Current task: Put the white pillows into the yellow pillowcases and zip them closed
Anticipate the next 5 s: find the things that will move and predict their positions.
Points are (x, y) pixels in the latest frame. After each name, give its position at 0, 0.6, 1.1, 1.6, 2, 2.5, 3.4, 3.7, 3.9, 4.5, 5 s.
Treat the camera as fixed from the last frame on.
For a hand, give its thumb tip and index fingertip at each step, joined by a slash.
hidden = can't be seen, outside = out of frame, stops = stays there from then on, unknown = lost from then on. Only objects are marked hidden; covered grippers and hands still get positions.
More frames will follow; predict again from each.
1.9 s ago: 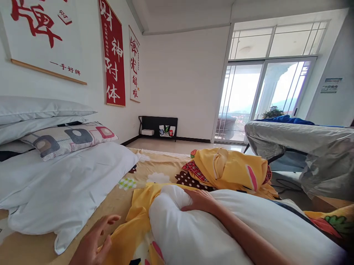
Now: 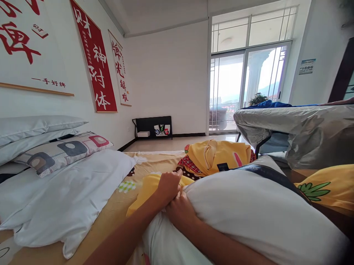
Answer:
white pillow with dark band: (243, 213) (241, 218) (237, 190) (236, 188) (235, 186) (236, 189) (243, 183) (239, 180) (236, 175) (221, 172) (202, 169)
yellow cartoon pillowcase: (145, 202) (142, 202) (145, 170) (152, 175) (154, 176) (161, 187) (173, 188) (174, 184) (173, 178) (167, 180) (158, 187)
left hand: (175, 183)/(179, 178) (172, 186)/(176, 178) (179, 158)/(182, 151) (188, 174)/(190, 165) (186, 183)/(192, 175) (201, 214)/(209, 197) (135, 159)/(137, 158) (134, 151)/(136, 155) (137, 148)/(138, 153) (142, 160)/(144, 160) (137, 165)/(138, 164)
right hand: (169, 207)/(166, 208) (196, 199)/(189, 192) (192, 172)/(187, 171) (191, 172)/(189, 170) (204, 171)/(195, 165) (161, 161)/(172, 164) (185, 154)/(196, 162) (194, 148)/(201, 157) (191, 151)/(199, 159) (182, 152)/(183, 154) (140, 166)/(144, 166)

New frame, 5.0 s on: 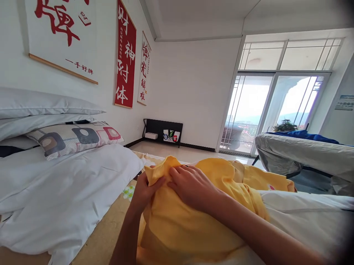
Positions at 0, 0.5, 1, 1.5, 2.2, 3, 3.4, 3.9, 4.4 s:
white pillow with dark band: (288, 221) (292, 218) (300, 225) (308, 227) (300, 228) (308, 230) (320, 230) (320, 232) (327, 235)
yellow cartoon pillowcase: (191, 217) (193, 218) (195, 222) (187, 219) (190, 223) (188, 226) (199, 229) (201, 219) (199, 224)
left hand: (167, 178)/(164, 175) (165, 190)/(163, 185) (164, 194)/(157, 192) (152, 190)/(147, 192) (179, 207)/(169, 201) (170, 193)/(168, 197) (165, 194)/(164, 200) (149, 205)/(154, 191) (174, 190)/(171, 185)
right hand: (169, 180)/(173, 180) (184, 181)/(184, 188) (184, 197)/(190, 201) (207, 205)/(211, 217) (195, 199)/(191, 203) (196, 193)/(188, 184) (201, 186)/(196, 194) (210, 173)/(207, 182) (212, 190)/(207, 194)

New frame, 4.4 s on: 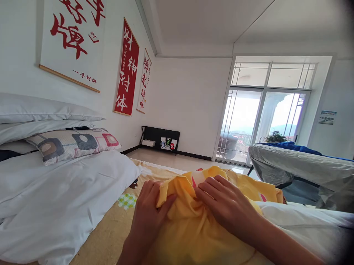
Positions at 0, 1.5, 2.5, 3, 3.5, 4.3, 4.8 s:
white pillow with dark band: (288, 227) (282, 231) (279, 225) (279, 224) (275, 222) (277, 225) (287, 227)
yellow cartoon pillowcase: (191, 225) (185, 217) (181, 223) (182, 218) (181, 221) (182, 228) (181, 228)
left hand: (169, 194)/(167, 190) (146, 178)/(141, 187) (140, 181)/(135, 178) (141, 181)/(138, 182) (142, 178)/(138, 182) (132, 181)/(127, 183) (132, 181)/(127, 185)
right hand: (202, 193)/(198, 198) (187, 172)/(183, 166) (157, 179)/(162, 179) (171, 172)/(184, 182) (173, 182)/(187, 192) (175, 196)/(177, 199) (189, 191)/(187, 193)

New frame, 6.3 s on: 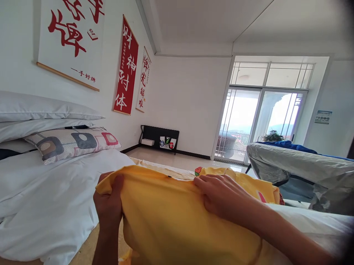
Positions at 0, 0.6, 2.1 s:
white pillow with dark band: (288, 232) (279, 235) outside
yellow cartoon pillowcase: (183, 221) (180, 209) (155, 198)
left hand: (122, 173)/(117, 177) (129, 176)/(124, 170) (156, 166)/(153, 166)
right hand: (211, 193)/(200, 193) (221, 170)/(218, 176) (268, 178)/(275, 190)

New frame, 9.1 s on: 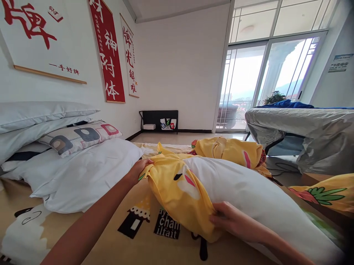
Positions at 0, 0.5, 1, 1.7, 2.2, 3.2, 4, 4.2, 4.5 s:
white pillow with dark band: (246, 195) (242, 190) (240, 186) (264, 188) (253, 189) (213, 198) (203, 171) (193, 162) (191, 159)
yellow cartoon pillowcase: (178, 193) (183, 193) (185, 191) (197, 188) (190, 183) hidden (143, 192) stops
left hand: (153, 163)/(155, 164) (150, 169)/(151, 169) (153, 172)/(154, 168) (152, 139)/(153, 135) (154, 113)/(152, 115) unknown
right hand: (206, 217)/(211, 224) (216, 220)/(215, 217) (224, 197)/(218, 201) (237, 188)/(246, 193) (216, 168)/(223, 179) (224, 243)/(207, 228) (198, 174)/(189, 169) (179, 165)/(179, 167) (175, 162)/(177, 165)

